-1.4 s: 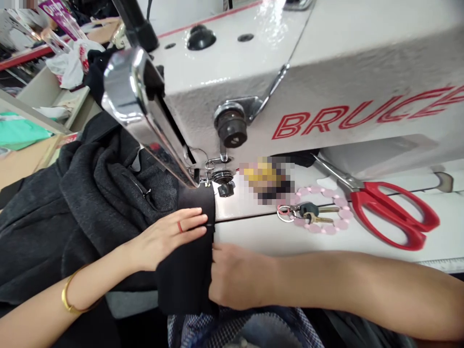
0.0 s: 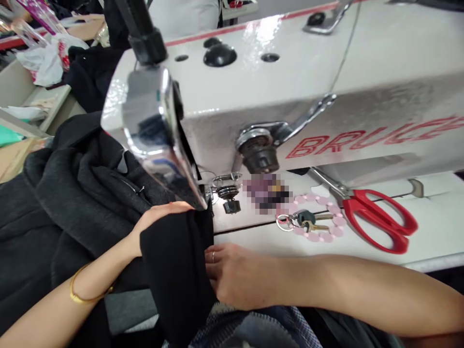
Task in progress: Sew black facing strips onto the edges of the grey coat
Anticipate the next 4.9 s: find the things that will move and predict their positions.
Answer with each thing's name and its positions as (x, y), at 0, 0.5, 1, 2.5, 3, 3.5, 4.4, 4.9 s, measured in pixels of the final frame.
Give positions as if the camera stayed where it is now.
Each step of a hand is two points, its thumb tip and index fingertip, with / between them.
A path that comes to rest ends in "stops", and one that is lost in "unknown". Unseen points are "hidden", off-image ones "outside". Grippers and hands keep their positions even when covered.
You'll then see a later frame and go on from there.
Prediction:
dark grey coat: (76, 213) (72, 219) (81, 219) hidden (61, 264) (84, 292) outside outside
black facing strip: (180, 266) (189, 276) (191, 272) (173, 331) (175, 302) outside outside outside
left hand: (180, 233)/(194, 212) (189, 249)/(211, 229) (186, 221)/(208, 208) unknown
right hand: (204, 284)/(212, 288) (214, 287)/(220, 293) (214, 262)/(215, 266) outside outside/(163, 346) outside outside outside

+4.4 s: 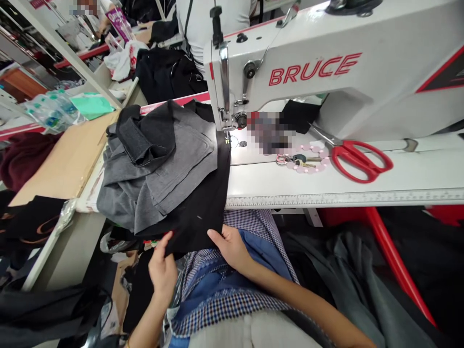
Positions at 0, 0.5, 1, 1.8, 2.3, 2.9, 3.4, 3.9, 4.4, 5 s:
dark grey coat: (160, 169) (160, 169) (160, 169) (158, 163) (149, 160) (150, 169) (152, 166) (155, 169) (154, 169) (149, 165)
black facing strip: (207, 208) (208, 214) (212, 202) (206, 176) (209, 191) (210, 198) (209, 193) (208, 201) (206, 203) (211, 203)
left hand: (164, 252)/(168, 233) (193, 279)/(200, 260) (203, 256)/(202, 238) (188, 165)/(188, 171) (197, 234)/(188, 237) (203, 237)/(209, 230) (190, 234)/(194, 230) (191, 255)/(202, 244) (193, 262)/(206, 250) (239, 179)/(241, 159)
right hand: (208, 230)/(205, 238) (200, 269)/(208, 286) (198, 291)/(199, 295) (190, 242)/(193, 242) (233, 193)/(220, 188) (225, 225)/(216, 217) (210, 219)/(213, 209) (202, 244)/(199, 256) (214, 234)/(211, 238) (217, 238)/(209, 233)

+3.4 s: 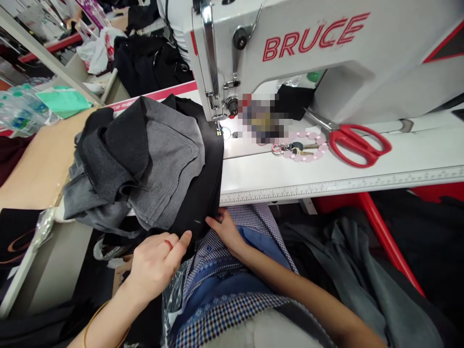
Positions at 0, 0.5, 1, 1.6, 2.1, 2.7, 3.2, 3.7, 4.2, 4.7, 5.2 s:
dark grey coat: (134, 166) (137, 169) (135, 169) (129, 165) (129, 153) (139, 152) (144, 145) (149, 137) (147, 139) (150, 132) (147, 121)
black facing strip: (202, 191) (201, 200) (200, 203) (204, 202) (207, 189) (208, 187) (209, 180) (210, 177) (210, 179) (208, 175) (210, 175)
left hand: (183, 239)/(188, 235) (186, 262)/(198, 248) (188, 269)/(202, 255) (233, 174)/(234, 152) (198, 171)/(220, 160) (195, 173)/(219, 166) (191, 169)/(220, 168) (202, 176)/(221, 168) (197, 182)/(222, 180) (197, 162)/(224, 156) (210, 147)/(221, 139)
right hand: (205, 218)/(208, 208) (197, 248)/(195, 262) (210, 236)/(208, 240) (214, 240)/(205, 236) (218, 231)/(206, 229) (214, 226)/(210, 231) (217, 210)/(211, 214) (222, 196)/(215, 196) (224, 196)/(217, 197) (223, 174)/(221, 178) (223, 155)/(219, 158)

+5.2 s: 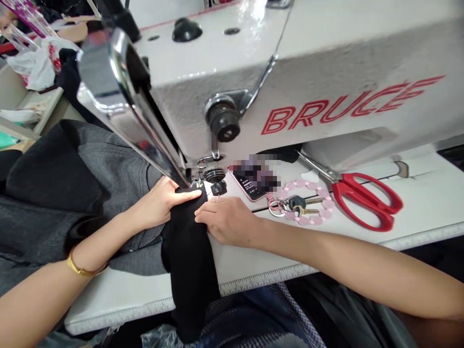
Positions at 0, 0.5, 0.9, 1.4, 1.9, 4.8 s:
dark grey coat: (76, 198) (26, 250) (19, 254) (25, 259) (38, 252) hidden
black facing strip: (190, 256) (183, 269) (178, 269) (178, 280) (188, 269) (185, 180)
left hand: (187, 207)/(200, 193) (162, 251)/(182, 229) (156, 244)/(179, 219) (171, 270)/(190, 243) (163, 267)/(204, 248) unknown
right hand: (206, 222)/(201, 224) (206, 213)/(208, 202) (183, 256)/(183, 249) outside (210, 291)/(209, 294) unknown

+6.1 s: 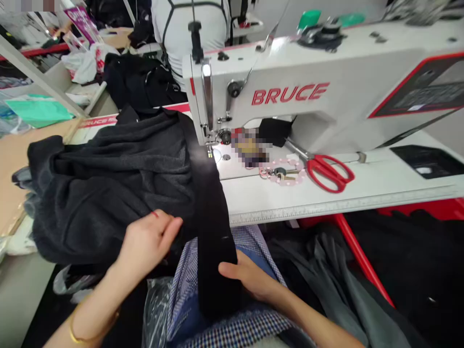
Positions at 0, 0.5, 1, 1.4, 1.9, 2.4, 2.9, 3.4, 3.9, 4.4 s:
dark grey coat: (112, 189) (120, 194) (122, 190) (122, 190) (133, 196) (133, 203) (129, 197) (130, 197) (129, 201) (130, 202)
black facing strip: (215, 237) (197, 247) (194, 238) (192, 249) (175, 233) (158, 217) (159, 213) (159, 213) (166, 228) (180, 224)
left hand: (177, 218)/(173, 224) (186, 233)/(195, 237) (184, 226)/(179, 215) (213, 237)/(208, 204) unknown
right hand: (219, 267)/(205, 254) (186, 294)/(175, 266) (185, 290)/(177, 275) (180, 308)/(182, 301) (186, 254)/(188, 245) (170, 304)/(164, 285) (193, 257)/(192, 268) (190, 263)/(184, 266) (190, 263)/(186, 276) (189, 267)/(187, 281)

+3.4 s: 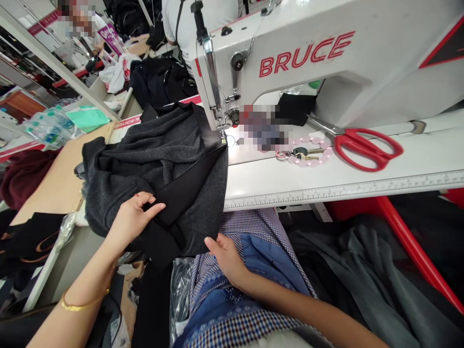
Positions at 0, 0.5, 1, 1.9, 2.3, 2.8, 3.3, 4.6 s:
dark grey coat: (152, 176) (152, 178) (153, 179) (149, 182) (148, 182) (148, 180) (144, 175) (166, 135)
black facing strip: (178, 193) (183, 205) (196, 202) (203, 201) (202, 202) (203, 203) (208, 197) (216, 191)
left hand: (164, 204)/(154, 207) (167, 211)/(163, 211) (185, 235)/(193, 220) (202, 236)/(204, 233) (195, 255)/(200, 242) (194, 264)/(203, 252) (201, 256)/(208, 249) (204, 186)/(227, 181)
right hand: (205, 237)/(201, 241) (205, 237)/(203, 248) (204, 240)/(203, 253) (204, 242)/(207, 255) (205, 244)/(208, 260) (209, 254)/(211, 265) (212, 235)/(206, 233) (220, 217)/(217, 222)

